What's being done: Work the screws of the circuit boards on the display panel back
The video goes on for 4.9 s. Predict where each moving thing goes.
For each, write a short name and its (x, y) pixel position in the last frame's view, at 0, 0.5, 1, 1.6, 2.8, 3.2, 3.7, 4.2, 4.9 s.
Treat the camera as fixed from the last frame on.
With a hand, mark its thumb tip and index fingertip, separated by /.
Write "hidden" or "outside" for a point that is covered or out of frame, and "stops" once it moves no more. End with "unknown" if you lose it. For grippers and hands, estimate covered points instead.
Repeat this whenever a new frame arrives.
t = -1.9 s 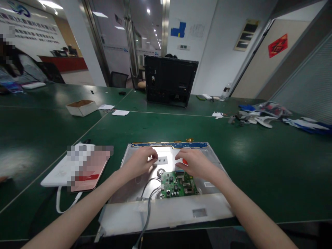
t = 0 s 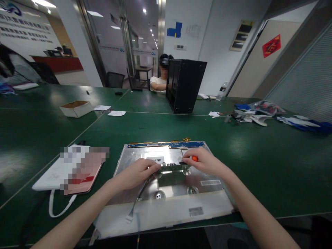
green circuit board: (173, 167) (173, 183) (174, 181) stops
orange-handled screwdriver: (195, 158) (194, 190) (219, 180) (214, 179) (198, 179) (220, 160) (181, 148) (176, 146) (177, 146)
left hand: (162, 165)/(156, 177) (160, 195)/(164, 177) (141, 195)/(147, 171) (143, 183)/(147, 167) (157, 192)/(164, 172) (158, 180)/(162, 167) (154, 149)/(154, 153) (153, 158)/(152, 159) (158, 171)/(158, 173)
right hand: (182, 161)/(182, 165) (187, 192)/(183, 190) (209, 181)/(204, 166) (204, 175)/(201, 166) (188, 189)/(179, 173) (208, 156)/(198, 148) (180, 136)/(176, 138) (179, 142)/(177, 144) (179, 141)/(177, 144)

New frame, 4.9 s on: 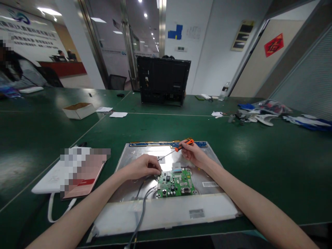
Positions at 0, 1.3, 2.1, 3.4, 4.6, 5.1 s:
orange-handled screwdriver: (181, 147) (181, 146) (172, 150) (169, 153) (167, 150) (166, 152)
right hand: (183, 142)/(181, 144) (183, 145)/(183, 144) (167, 152)/(174, 135) (166, 159)/(170, 141) (165, 159)/(170, 137) (163, 161)/(168, 141)

